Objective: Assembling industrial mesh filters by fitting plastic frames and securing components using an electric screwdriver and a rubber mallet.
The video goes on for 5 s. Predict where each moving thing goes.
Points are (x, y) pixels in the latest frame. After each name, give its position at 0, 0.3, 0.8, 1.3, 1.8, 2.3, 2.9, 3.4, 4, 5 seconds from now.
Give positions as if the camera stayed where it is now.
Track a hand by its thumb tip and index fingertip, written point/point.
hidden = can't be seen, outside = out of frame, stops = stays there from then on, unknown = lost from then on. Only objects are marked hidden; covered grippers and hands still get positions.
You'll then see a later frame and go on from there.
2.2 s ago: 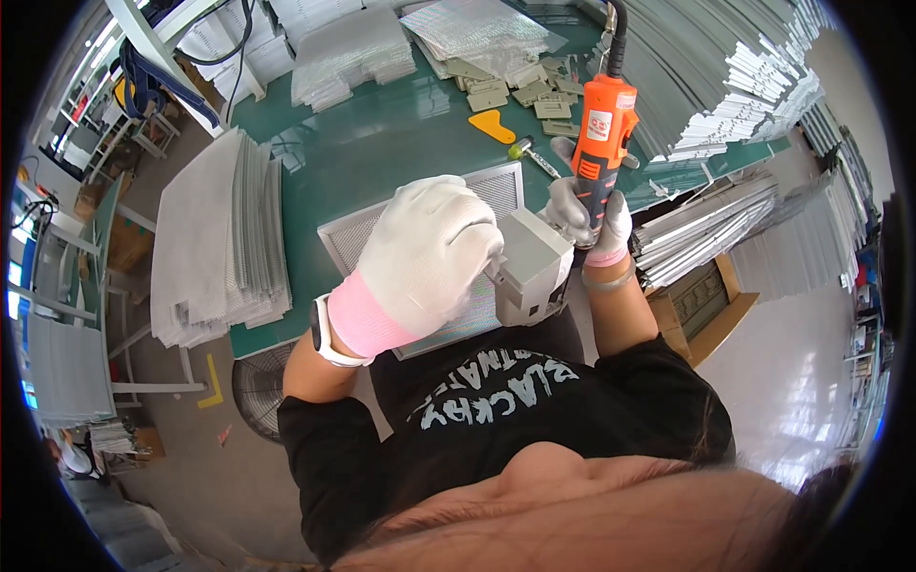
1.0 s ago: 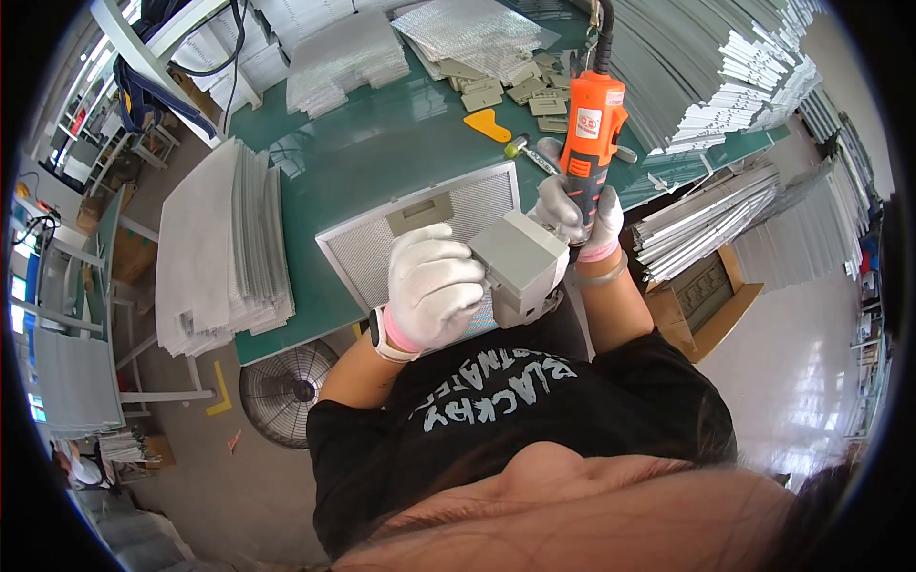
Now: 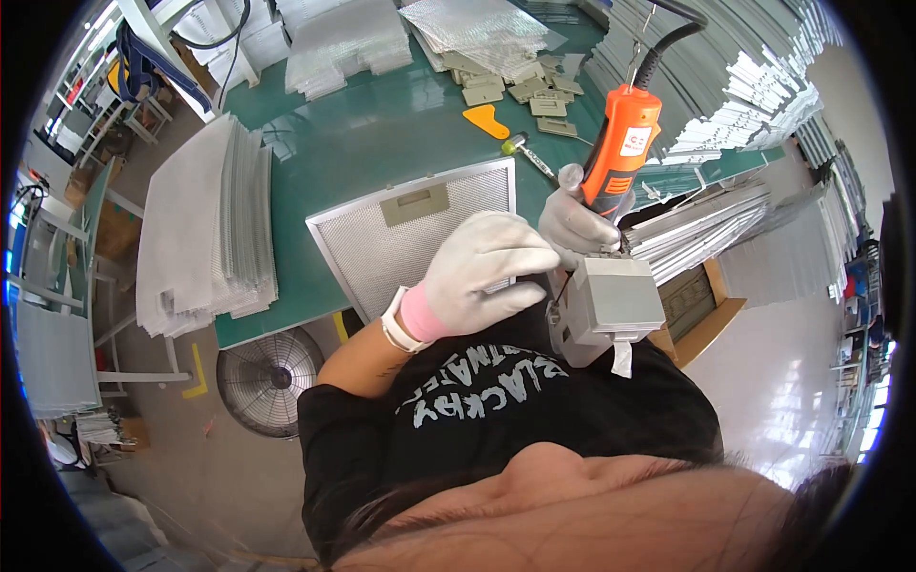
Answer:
orange electric screwdriver with gray screw feeder: (611, 192) (611, 192) (611, 190) (604, 197) (607, 130) (585, 197) (585, 182) (616, 132) (586, 154) (577, 131)
left hand: (534, 290)/(547, 261) (558, 289)/(572, 265) (551, 274)/(559, 268) (570, 252)/(586, 252) (657, 285)/(657, 267) (558, 317)/(587, 258) (552, 336)/(564, 247) (601, 245)/(591, 187) (619, 261)/(597, 217) (620, 256)/(595, 196)
right hand: (642, 195)/(574, 176) (640, 192)/(577, 178) (643, 193)/(578, 175) (629, 200)/(544, 175) (618, 203)/(531, 172) (621, 199)/(525, 168) (635, 190)/(526, 155) (653, 147)/(640, 107) (623, 238)/(610, 210) (600, 244)/(588, 191)

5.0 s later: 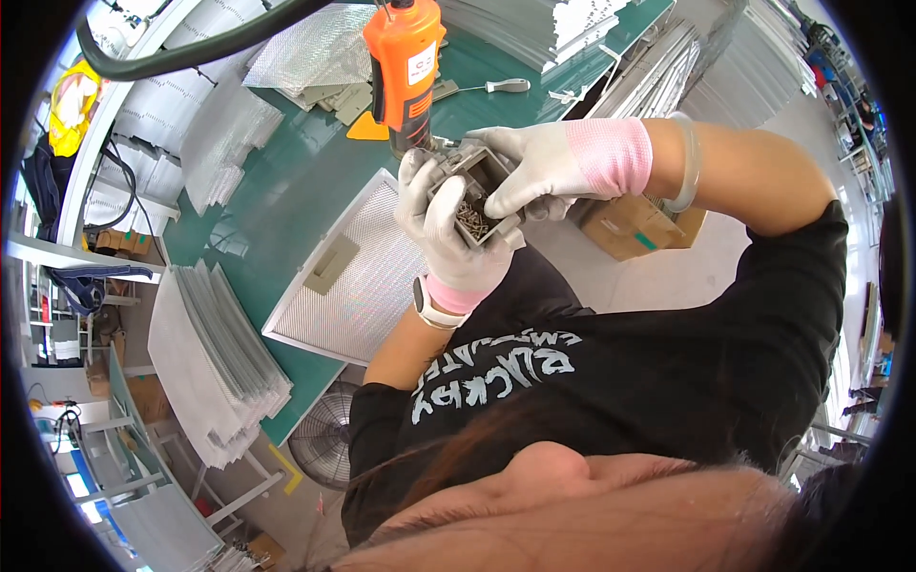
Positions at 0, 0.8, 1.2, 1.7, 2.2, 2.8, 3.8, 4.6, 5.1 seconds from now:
orange electric screwdriver with gray screw feeder: (411, 117) (393, 106) (392, 110) (385, 113) (350, 126) (378, 102) (389, 103) (376, 104) (370, 102)
gray-handled manual screwdriver: (494, 87) (494, 87) (494, 87) (494, 87) (492, 87) (548, 61) (472, 70) (465, 178) (472, 182)
left hand: (528, 210)/(457, 176) (482, 191)/(420, 155) (480, 190)/(422, 161) (471, 190)/(412, 163) (432, 231)/(345, 193) (450, 189)/(395, 154) (484, 187)/(426, 156) (470, 181)/(413, 151) (472, 182)/(406, 151)
right hand: (493, 215)/(472, 154) (457, 181)/(466, 185) (450, 184)/(446, 168) (454, 181)/(444, 162) (507, 86)/(500, 70) (603, 50)/(586, 45) (472, 38)/(461, 35) (552, 270)/(558, 240) (598, 267)/(606, 226)

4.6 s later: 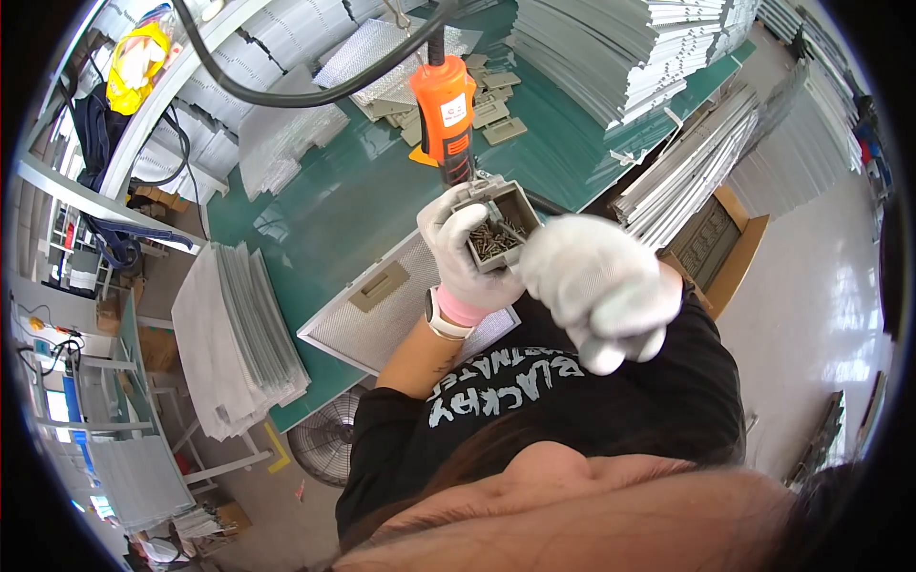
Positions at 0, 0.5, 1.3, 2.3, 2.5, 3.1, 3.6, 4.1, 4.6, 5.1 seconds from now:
gray-handled manual screwdriver: (527, 246) (535, 259) (669, 236) (659, 279) (525, 249) (539, 233) (567, 141) (527, 255) (593, 278) (539, 255)
left hand: (527, 240)/(482, 206) (530, 245)/(476, 205) (532, 240)/(476, 207) (529, 244)/(479, 206) (536, 244)/(478, 208) (530, 234)/(477, 201) (540, 249)/(496, 219) (536, 241)/(479, 208) (544, 248)/(505, 222) (529, 245)/(483, 212)
right hand: (586, 351)/(598, 323) (626, 366)/(642, 330) (697, 264)/(673, 226) (658, 337)/(660, 287) (605, 355)/(607, 337) (665, 317)/(652, 283) (581, 128)/(558, 129) (600, 365)/(600, 349) (581, 308)/(568, 282) (640, 362)/(640, 333)

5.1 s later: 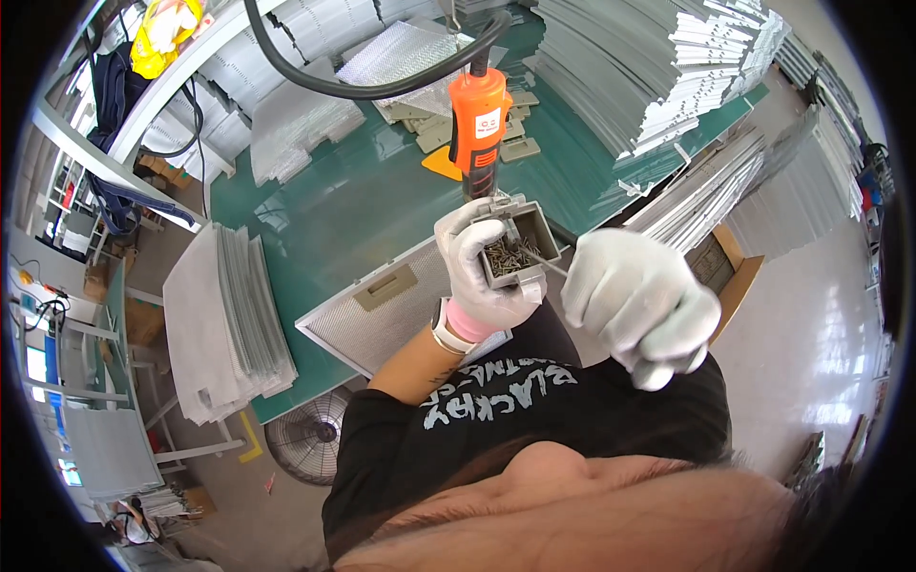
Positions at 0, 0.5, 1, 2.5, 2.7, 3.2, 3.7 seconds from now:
gray-handled manual screwdriver: (558, 270) (546, 277) (594, 232) (658, 261) (603, 247) (650, 252) (625, 234)
left hand: (538, 262)/(500, 225) (559, 264)/(517, 233) (550, 256)/(507, 218) (564, 283)/(512, 241) (566, 272)/(522, 237) (563, 270)/(512, 234) (536, 255)/(494, 224)
right hand: (642, 379)/(645, 351) (592, 395)/(588, 385) (752, 233)/(715, 216) (630, 297)/(635, 281) (562, 275)/(570, 244) (636, 299)/(638, 240) (623, 219)/(627, 225)

